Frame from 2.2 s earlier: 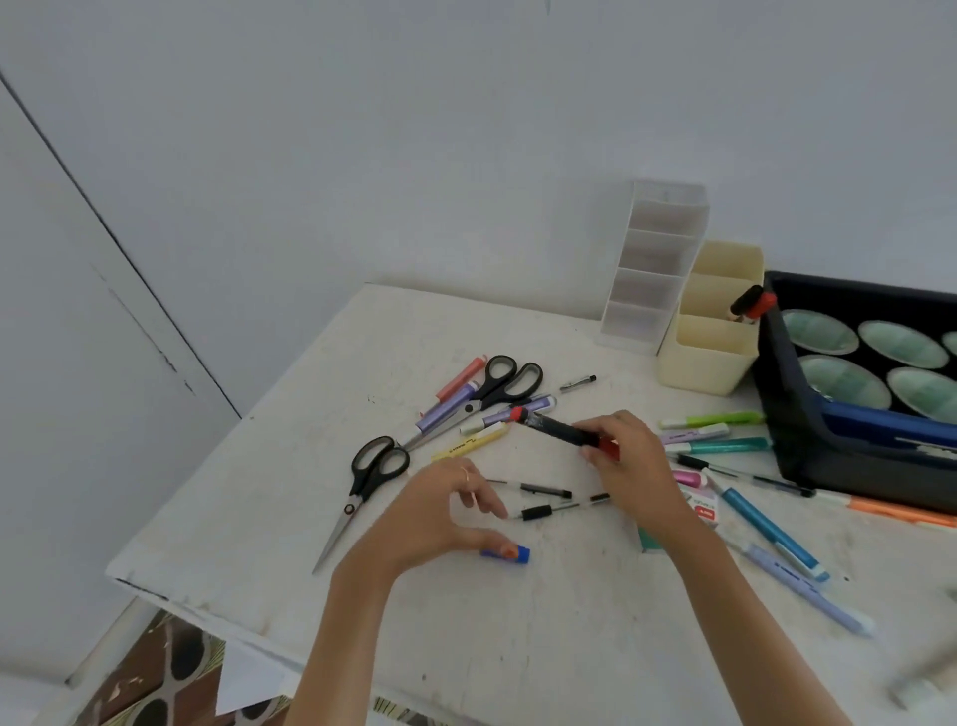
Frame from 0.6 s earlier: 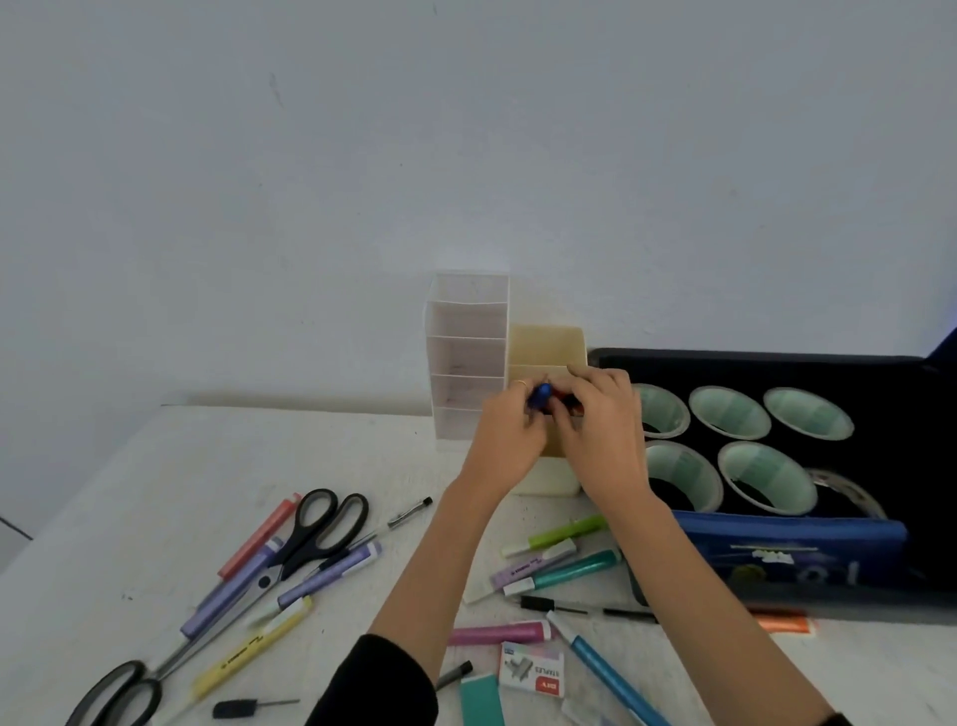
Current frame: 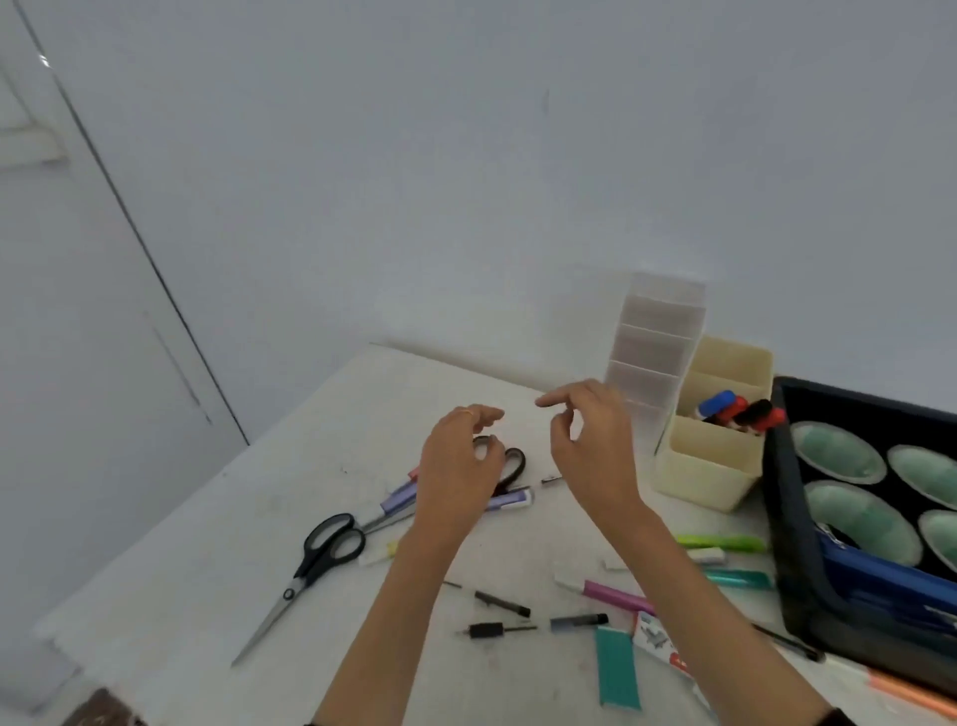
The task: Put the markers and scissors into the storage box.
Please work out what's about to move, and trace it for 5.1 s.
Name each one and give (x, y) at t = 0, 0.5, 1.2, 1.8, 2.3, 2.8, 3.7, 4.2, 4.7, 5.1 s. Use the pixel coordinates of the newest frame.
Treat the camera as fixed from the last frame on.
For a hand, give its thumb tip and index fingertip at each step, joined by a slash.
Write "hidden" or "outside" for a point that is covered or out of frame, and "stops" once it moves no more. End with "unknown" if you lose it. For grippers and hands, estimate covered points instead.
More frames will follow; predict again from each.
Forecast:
smaller black-handled scissors: (304, 578) (343, 537) (358, 507) (475, 402) (721, 329) (751, 340) (768, 359) (748, 363) stops
larger black-handled scissors: (501, 472) (454, 485) (469, 478) (730, 375) (864, 347) (803, 359) (809, 345) (789, 350) stops
left hand: (493, 434)/(501, 408) (376, 525)/(339, 499) (388, 496)/(365, 460) (526, 395)/(487, 334) (763, 363)/(733, 281) (788, 368)/(767, 299) (800, 370)/(796, 332) (759, 370)/(761, 340) (713, 572)/(744, 566) (676, 652)/(697, 623)
right hand: (567, 417)/(540, 402) (471, 467)/(509, 446) (492, 476)/(509, 462) (797, 308)/(802, 323) (916, 314)/(935, 315) (806, 352)/(821, 354) (785, 387)/(772, 384) (870, 415)/(853, 384) outside outside

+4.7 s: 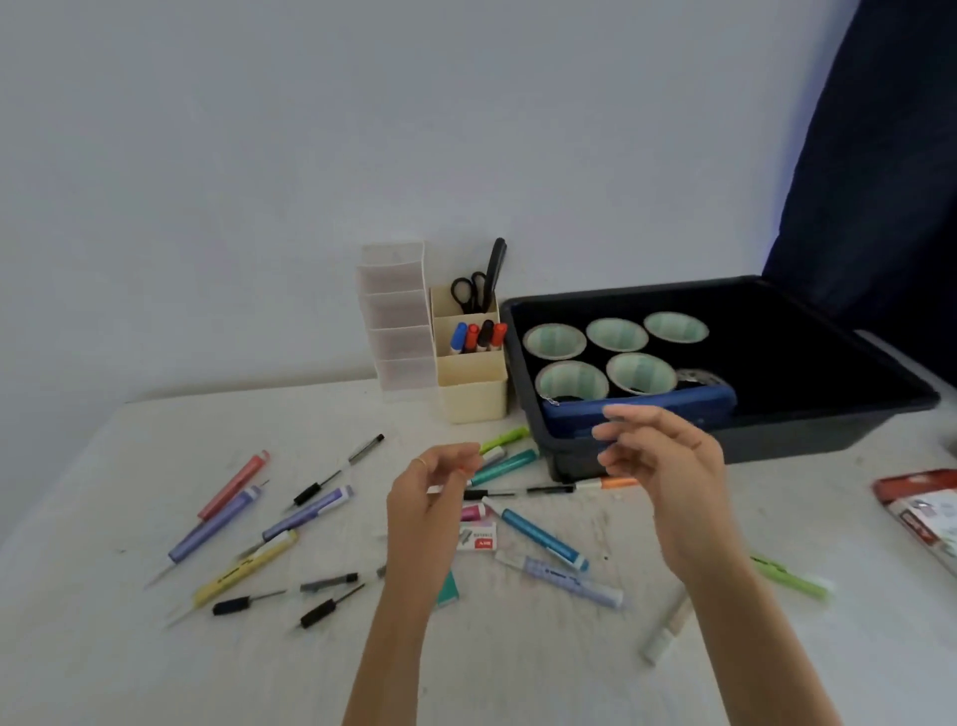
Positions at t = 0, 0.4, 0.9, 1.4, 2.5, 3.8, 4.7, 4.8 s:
clear pen with black cap: (517, 493) (517, 493) (515, 495) (518, 504) (492, 363) (493, 372) stops
clear pen with black cap: (356, 590) (356, 590) (356, 590) (365, 581) (342, 599) (362, 570) (479, 342) (480, 349)
left hand: (464, 462)/(480, 447) (471, 537)/(481, 508) (428, 553)/(445, 532) (386, 563)/(397, 536) (427, 365)/(440, 365) (241, 514)/(263, 487) (434, 368)/(451, 383) (436, 376)/(449, 390)
right hand: (625, 438)/(602, 415) (624, 537)/(599, 526) (548, 508)/(537, 475) (546, 507)/(551, 494) (500, 355)/(504, 349) (379, 558)/(374, 555) (493, 319)/(510, 305) (487, 330)/(501, 322)

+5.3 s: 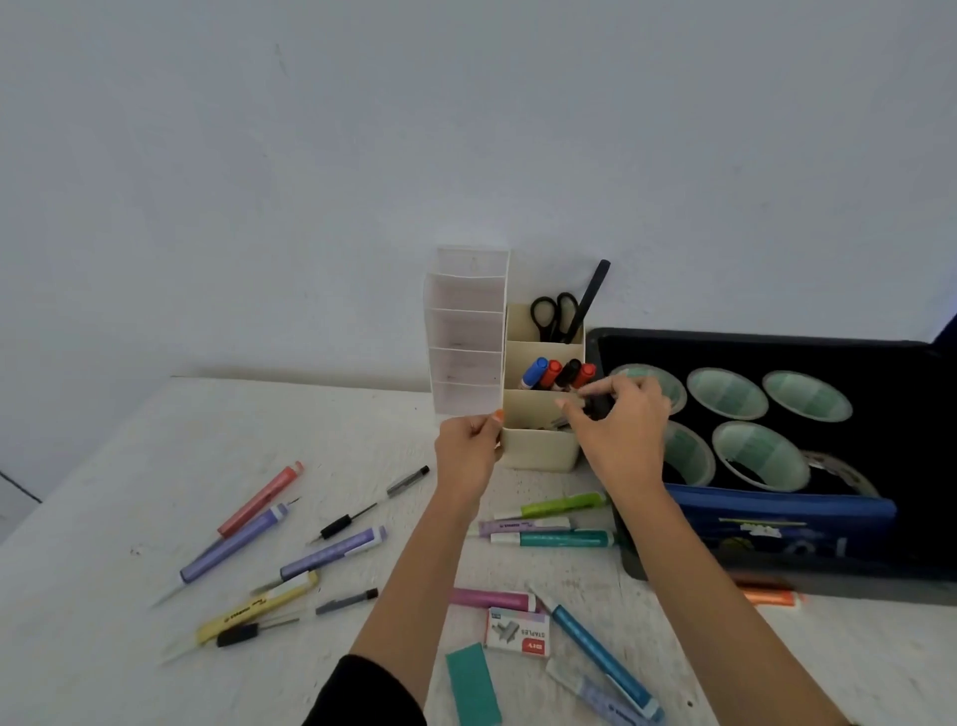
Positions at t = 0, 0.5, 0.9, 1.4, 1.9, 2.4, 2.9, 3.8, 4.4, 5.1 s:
clear pen with black cap: (375, 501) (375, 501) (375, 503) (436, 456) (578, 388) (579, 412) (565, 418) (562, 422) hidden hidden
clear pen with black cap: (301, 615) (301, 615) (301, 615) (301, 615) (301, 615) (301, 615) (301, 615) (381, 537) (569, 398) (576, 399)
left hand: (496, 415)/(510, 433) (381, 410)/(404, 405) (265, 454)/(297, 441) (338, 423)/(366, 410) (496, 394)/(509, 402) (498, 421)/(501, 406) (467, 429)/(475, 416) (290, 482)/(312, 464) (499, 404)/(515, 389) (569, 418)/(576, 399)
right hand: (566, 396)/(583, 391) (479, 407)/(482, 406) (418, 472)/(403, 456) (457, 430)/(462, 424) (613, 363)/(636, 346) (564, 404)/(571, 398) (566, 415)/(554, 386) (400, 521)/(397, 512) (580, 383)/(580, 370) (582, 417)/(565, 370)

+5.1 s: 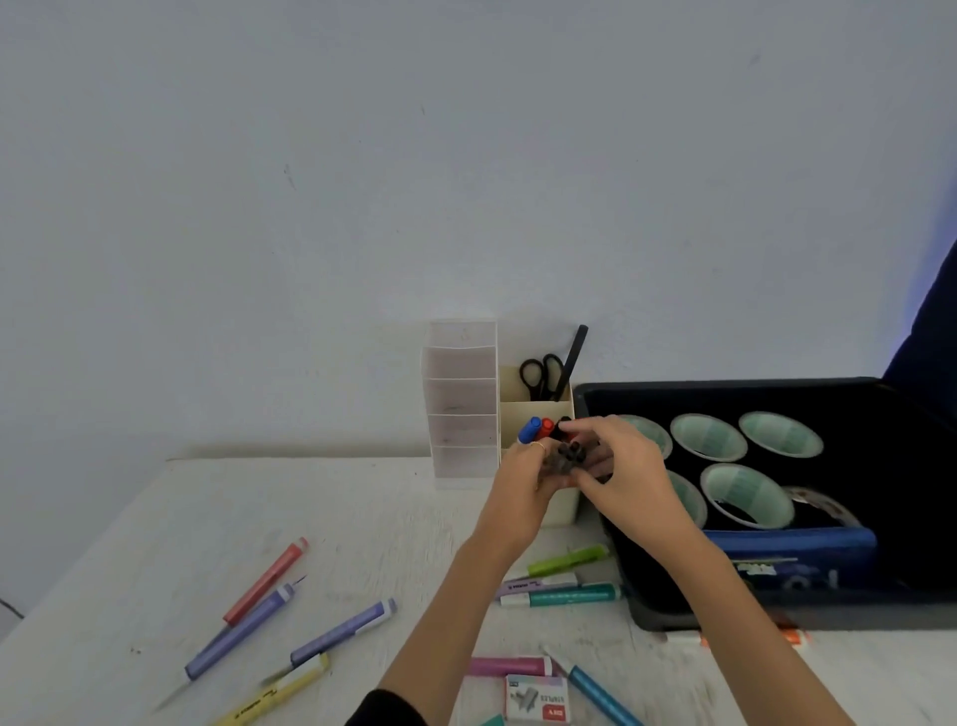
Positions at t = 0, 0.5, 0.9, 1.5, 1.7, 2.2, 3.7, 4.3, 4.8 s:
clear pen with black cap: (570, 454) (584, 465) (560, 475) stops
blue highlighter: (598, 693) (598, 693) (598, 693) (598, 693) (630, 724) (565, 615) (480, 374) stops
left hand: (565, 473)/(569, 454) (562, 498)/(556, 442) (537, 526)/(550, 492) (579, 704)/(605, 684) (584, 722)/(608, 705) (477, 590)/(504, 569) (422, 364)/(412, 387) (423, 394)/(404, 379) (426, 516)/(430, 496)
right hand: (577, 471)/(557, 428) (579, 492)/(575, 429) (591, 529)/(574, 494) (642, 721)/(651, 672) outside/(649, 719) (585, 618)/(594, 583) (497, 371)/(489, 364) (524, 421)/(518, 375) (562, 603)/(547, 548)

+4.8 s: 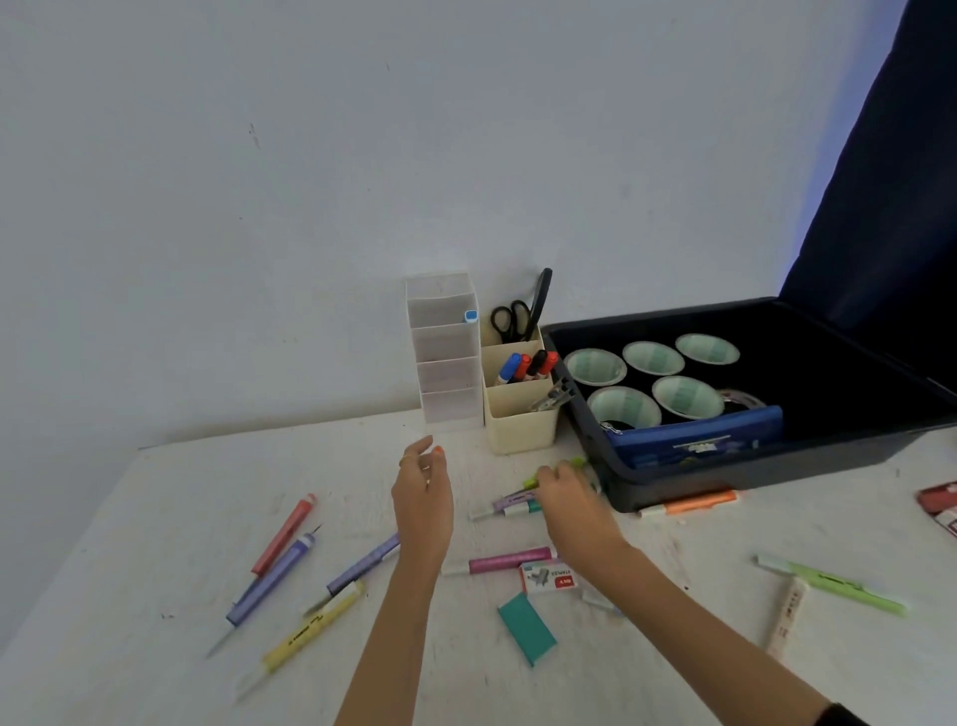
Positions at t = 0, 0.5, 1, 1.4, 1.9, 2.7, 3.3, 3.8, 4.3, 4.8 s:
pale lilac highlighter: (508, 501) (511, 490) (477, 355) (454, 294) (460, 316) stops
teal highlighter: (529, 506) (529, 506) (529, 506) (529, 506) (529, 506) (529, 506) (529, 506) (548, 508) (507, 472) (467, 288)
left hand: (433, 449)/(431, 434) (402, 469)/(409, 457) (392, 374)/(401, 370) (407, 300)/(408, 334) (402, 305)/(402, 343) (405, 306)/(410, 335) (417, 368)/(413, 365) (450, 476)/(464, 463) (438, 448)/(453, 431) (391, 332)/(384, 316)
right hand: (556, 504)/(537, 463) (532, 498)/(531, 479) (487, 352)/(488, 335) (468, 297)/(458, 286) (468, 329)/(457, 322) (472, 310)/(463, 309) (526, 375)/(506, 365) (569, 523)/(562, 488) (510, 470)/(518, 445) (479, 296)/(475, 276)

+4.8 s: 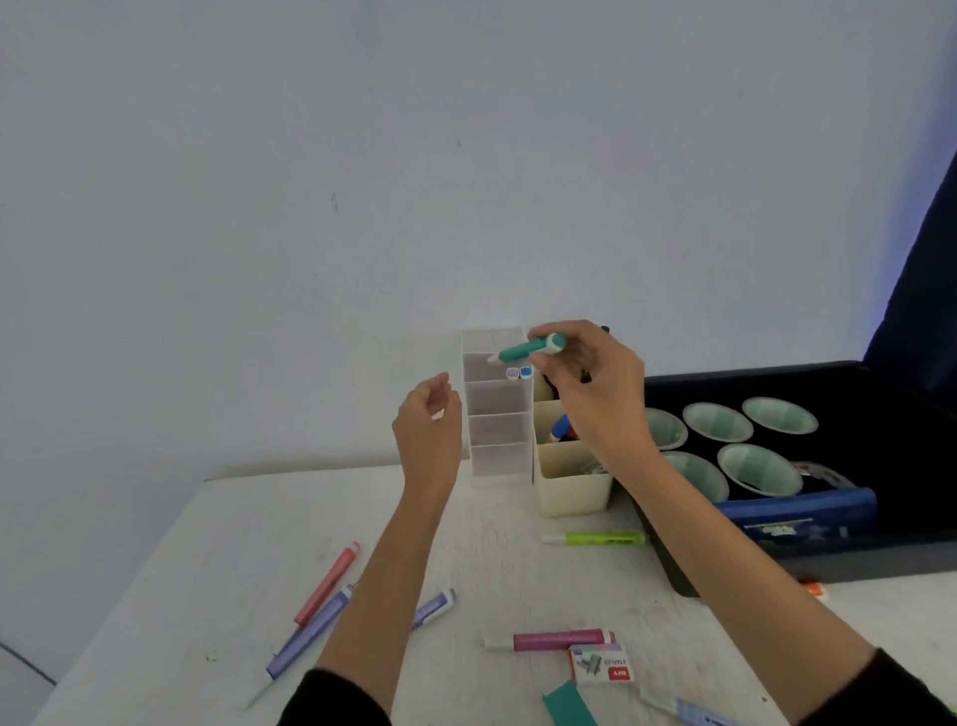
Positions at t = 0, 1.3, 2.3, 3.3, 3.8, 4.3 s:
teal highlighter: (526, 350) (499, 376) stops
lime green highlighter: (595, 539) (595, 539) (568, 540) (489, 370) (486, 380) (481, 379)
left hand: (447, 387)/(441, 370) (463, 373)/(469, 409) (450, 501)/(461, 495) (467, 397)/(452, 381) (463, 398)/(456, 409) (461, 421)/(450, 402)
right hand: (538, 357)/(535, 338) (544, 384)/(519, 348) (578, 551)/(574, 529) (481, 374)/(484, 357) (486, 385)/(477, 371) (506, 384)/(497, 358)

